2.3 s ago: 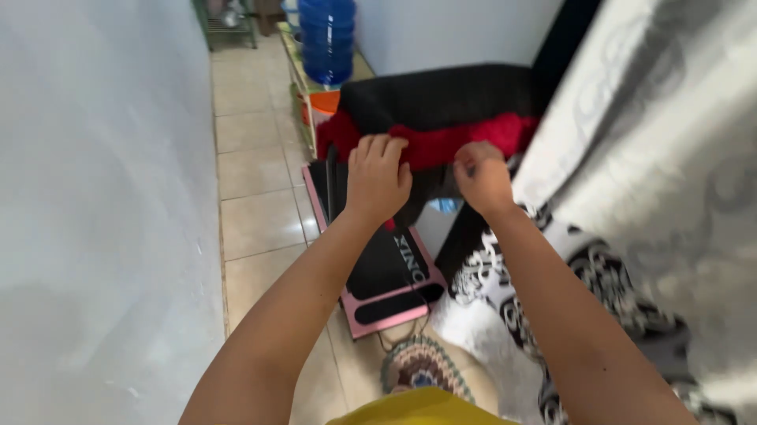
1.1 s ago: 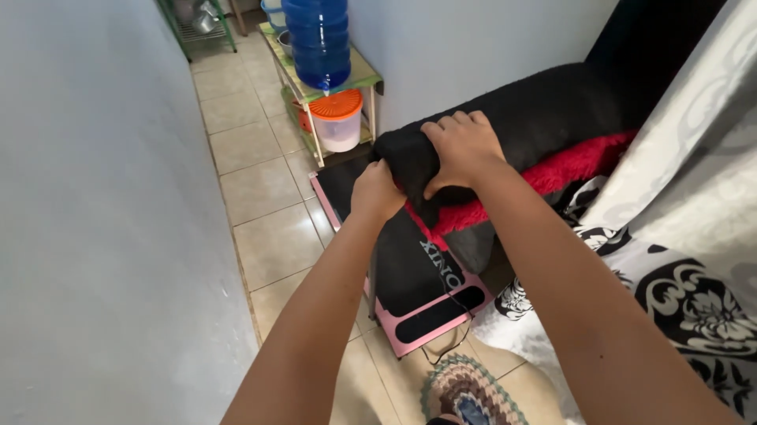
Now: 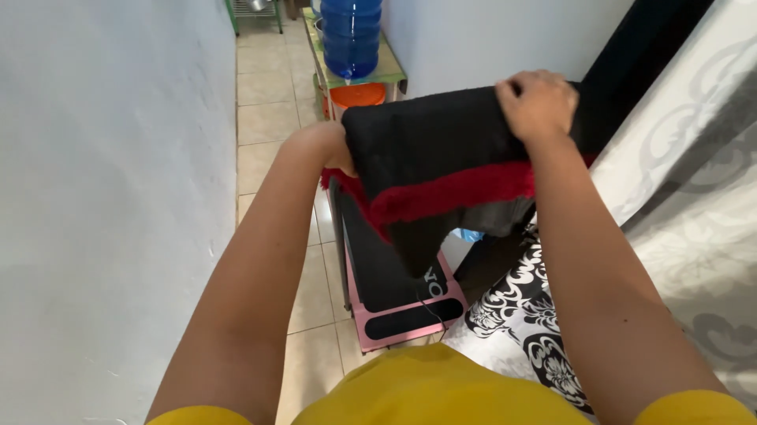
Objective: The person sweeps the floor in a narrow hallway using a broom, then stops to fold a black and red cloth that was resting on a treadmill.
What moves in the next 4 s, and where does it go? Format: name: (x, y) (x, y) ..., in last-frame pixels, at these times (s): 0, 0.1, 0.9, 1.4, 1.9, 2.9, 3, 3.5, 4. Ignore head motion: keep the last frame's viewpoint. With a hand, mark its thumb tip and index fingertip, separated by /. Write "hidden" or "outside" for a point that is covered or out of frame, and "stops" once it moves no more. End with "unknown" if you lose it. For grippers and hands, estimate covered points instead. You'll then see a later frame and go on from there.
pink and black treadmill: (381, 262) (382, 259) (392, 264) (383, 268) (375, 260) (377, 275) stops
black and red furry cloth: (455, 165) (452, 161) (467, 161) (467, 169) (460, 166) (411, 178) (413, 180) (415, 182) (420, 183)
left hand: (351, 180)/(341, 156) (358, 177)/(347, 149) (368, 177)/(354, 144) (354, 151)/(344, 152) (347, 146)/(337, 149) (290, 147)/(288, 140) (291, 147)/(289, 141) (289, 148)/(287, 143) (286, 150)/(289, 152)
right hand: (504, 82)/(515, 84) (511, 84)/(525, 81) (558, 88)/(552, 81) (566, 87)/(573, 118) (548, 82)/(534, 105) (518, 108)/(531, 135) (519, 110)/(532, 135) (525, 156)/(526, 137) (526, 118)/(527, 143)

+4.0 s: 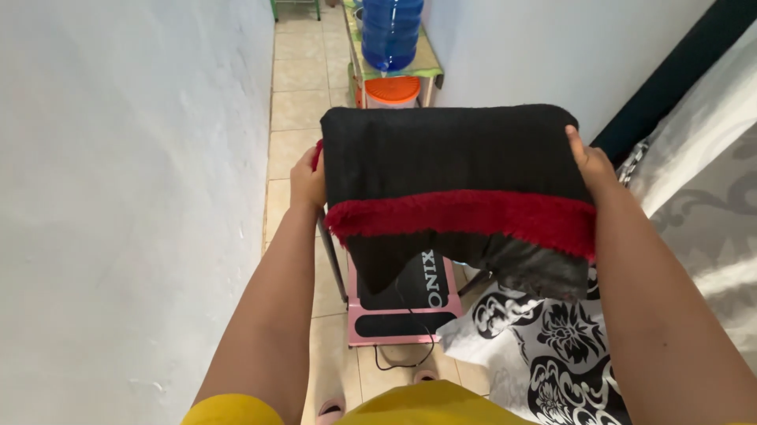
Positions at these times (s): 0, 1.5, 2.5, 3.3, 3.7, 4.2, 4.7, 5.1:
pink and black treadmill: (405, 283) (425, 319) (456, 343) (436, 319) (408, 333) (345, 373) (345, 392) (349, 407)
black and red furry cloth: (455, 189) (466, 222) (474, 234) (462, 220) (397, 245) (329, 270) (343, 275) (353, 284)
left hand: (327, 148)/(328, 149) (335, 204)/(331, 207) (353, 244)/(346, 252) (314, 226)/(312, 232) (250, 236)/(249, 235) (172, 238)/(175, 241) (184, 253)/(192, 250) (181, 286)/(191, 275)
right hand: (573, 129)/(570, 154) (579, 141)/(573, 161) (561, 124)/(560, 148) (545, 128)/(559, 154) (513, 150)/(529, 181) (466, 187)/(487, 221) (483, 188)/(499, 222) (483, 186)/(498, 210)

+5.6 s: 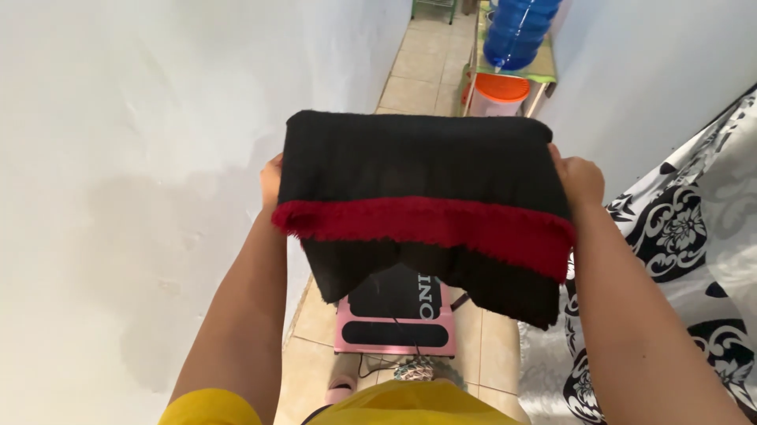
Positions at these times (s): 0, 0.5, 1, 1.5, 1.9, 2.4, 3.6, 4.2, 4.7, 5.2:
pink and black treadmill: (393, 293) (384, 284) (365, 285) (357, 290) (361, 294) (349, 286) (328, 278) (390, 219) stops
black and red furry cloth: (423, 203) (423, 197) (378, 201) (354, 211) (342, 214) (355, 209) (353, 192) (337, 197) stops
left hand: (304, 156)/(306, 158) (300, 145)/(296, 147) (266, 143)/(262, 144) (244, 154)/(242, 153) (214, 148)/(212, 145) (312, 91)/(306, 69) (411, 140)/(392, 133) (473, 263)/(475, 197) outside outside
right hand: (552, 147)/(561, 177) (542, 141)/(553, 174) (506, 146)/(518, 182) (493, 175)/(493, 172) (500, 155)/(489, 190) (462, 129)/(472, 115) (459, 153)/(464, 135) (466, 282)/(498, 252) outside outside

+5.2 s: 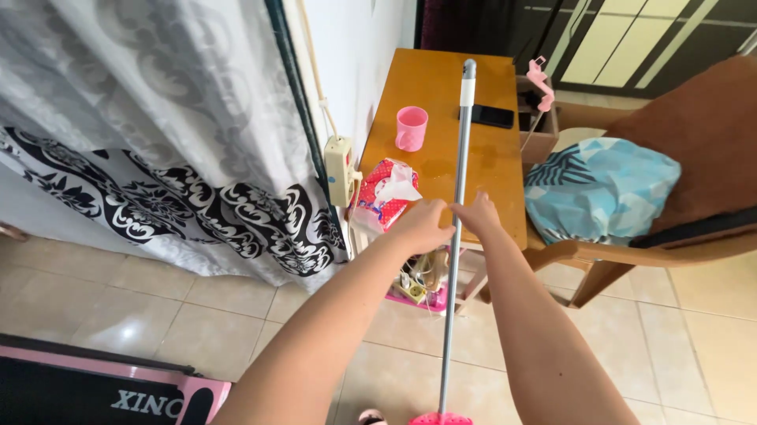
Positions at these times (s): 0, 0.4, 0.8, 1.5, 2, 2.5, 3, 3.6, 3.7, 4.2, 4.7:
pink broom with metal handle: (454, 254) (450, 250) (391, 232) (59, 238) outside outside outside (22, 308) (30, 307) (56, 300) (66, 290)
left hand: (453, 229)/(443, 205) (448, 223)/(438, 207) (391, 181)/(378, 183) outside outside outside outside (11, 306)/(16, 316) (21, 306)/(33, 310) (52, 302)/(59, 313) (74, 294)/(84, 303)
right hand: (452, 205)/(482, 192) (440, 208)/(449, 214) (370, 202)/(367, 202) (37, 228)/(36, 223) outside outside outside (17, 308)/(13, 311) (23, 305)/(22, 308) (52, 308)/(57, 307) (70, 291)/(72, 294)

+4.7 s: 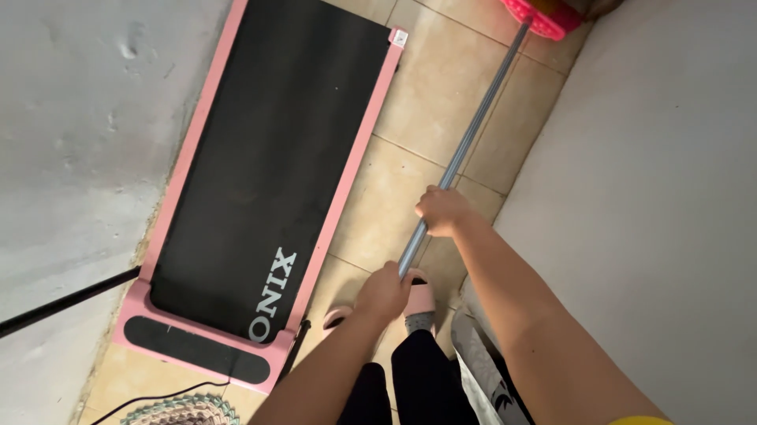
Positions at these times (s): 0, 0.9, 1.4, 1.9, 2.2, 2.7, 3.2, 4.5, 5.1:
pink broom with metal handle: (446, 183) (453, 151) (450, 146) (460, 123) (435, 148) (351, 205) (334, 185) outside (583, 22)
left hand: (411, 272)/(395, 277) (418, 242)/(404, 247) (416, 233)/(404, 235) (434, 195)/(421, 204) (397, 229)/(384, 237) (305, 273)/(306, 259) (268, 242)/(264, 225) unknown
right hand: (430, 224)/(427, 222) (439, 196)/(433, 194) (439, 184)/(435, 182) (456, 150)/(448, 142) (423, 179)/(416, 172) (368, 196)/(358, 192) (333, 178)/(340, 168) (595, 52)/(632, 60) outside/(522, 1)

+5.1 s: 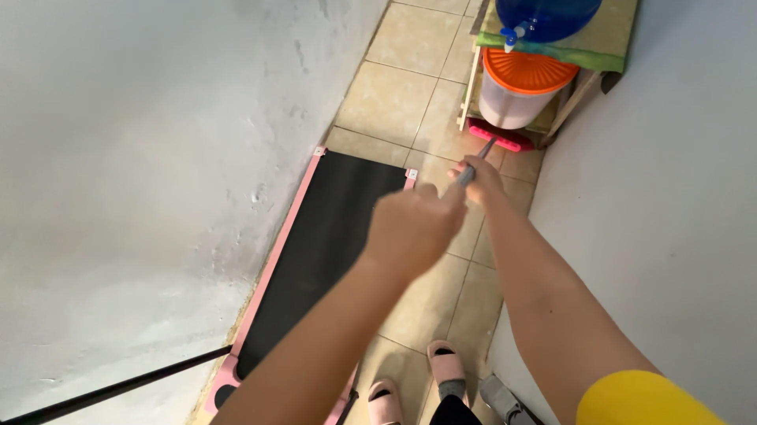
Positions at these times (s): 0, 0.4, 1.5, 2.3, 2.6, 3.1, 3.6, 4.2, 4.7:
pink broom with metal handle: (468, 174) (467, 165) (478, 212) (493, 212) (475, 202) (531, 235) (499, 293) outside outside
left hand: (457, 205)/(452, 194) (463, 164)/(431, 171) (475, 276)/(455, 279) (538, 245)/(518, 240) (639, 129)/(566, 145) (688, 224)/(648, 192) (753, 382)/(669, 333) outside outside
right hand: (465, 156)/(465, 158) (452, 170)/(455, 168) (460, 195)/(466, 201) (457, 196)/(463, 190) (455, 175)/(463, 174) (451, 220)/(456, 217) (478, 227)/(481, 241) (477, 334)/(475, 365) (479, 355)/(499, 335)

